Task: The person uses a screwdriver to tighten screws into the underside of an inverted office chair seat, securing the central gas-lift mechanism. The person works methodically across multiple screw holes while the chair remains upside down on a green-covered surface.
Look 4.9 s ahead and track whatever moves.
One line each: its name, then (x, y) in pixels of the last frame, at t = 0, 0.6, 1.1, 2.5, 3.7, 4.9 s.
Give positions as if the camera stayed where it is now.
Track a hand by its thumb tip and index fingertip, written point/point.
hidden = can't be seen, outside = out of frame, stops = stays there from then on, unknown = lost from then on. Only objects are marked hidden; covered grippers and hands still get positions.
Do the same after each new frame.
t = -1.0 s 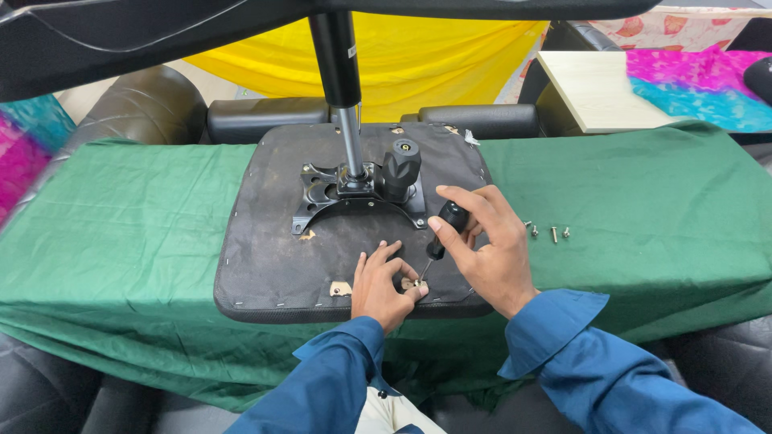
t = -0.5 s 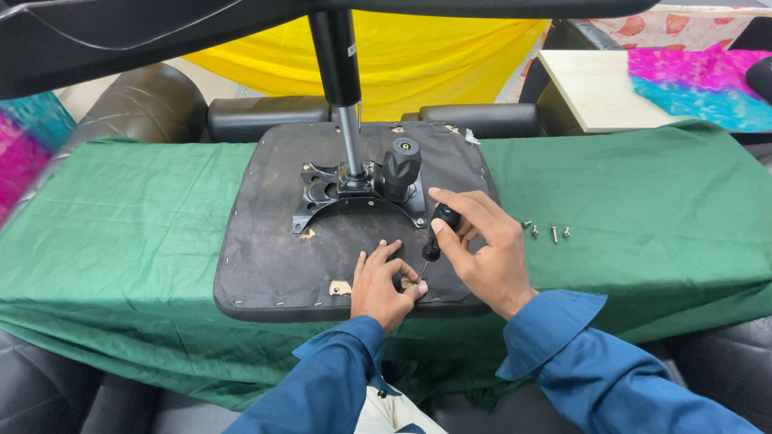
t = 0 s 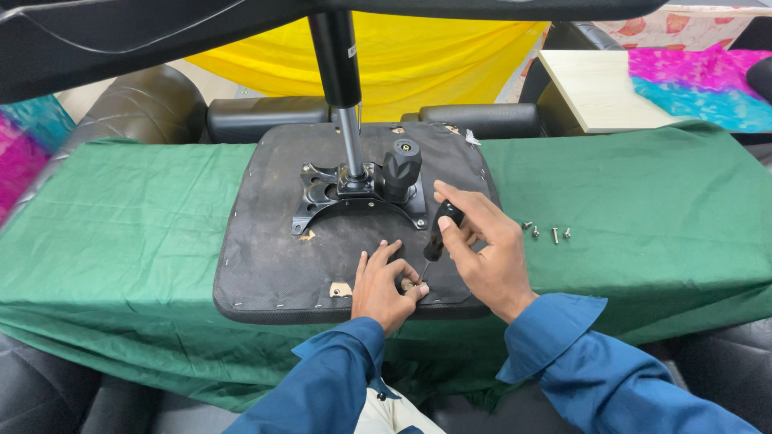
right hand: (444, 223)/(440, 185) (443, 223)/(438, 200) (438, 231)/(435, 195) (432, 220)/(427, 200) (433, 218)/(428, 196) (433, 224)/(429, 194)

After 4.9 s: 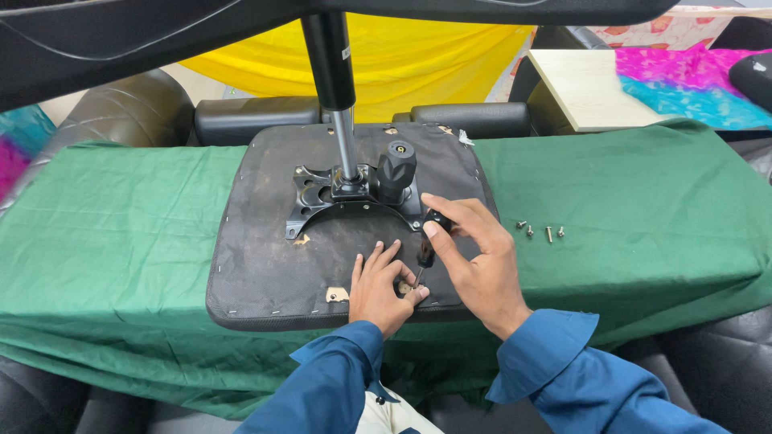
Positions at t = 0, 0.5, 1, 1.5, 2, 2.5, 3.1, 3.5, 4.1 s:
right hand: (430, 228)/(426, 198) (434, 227)/(428, 199) (434, 218)/(420, 192) (440, 220)/(428, 192) (447, 225)/(433, 189) (439, 220)/(428, 187) (446, 208)/(434, 180) (425, 213)/(423, 194) (421, 217)/(419, 197)

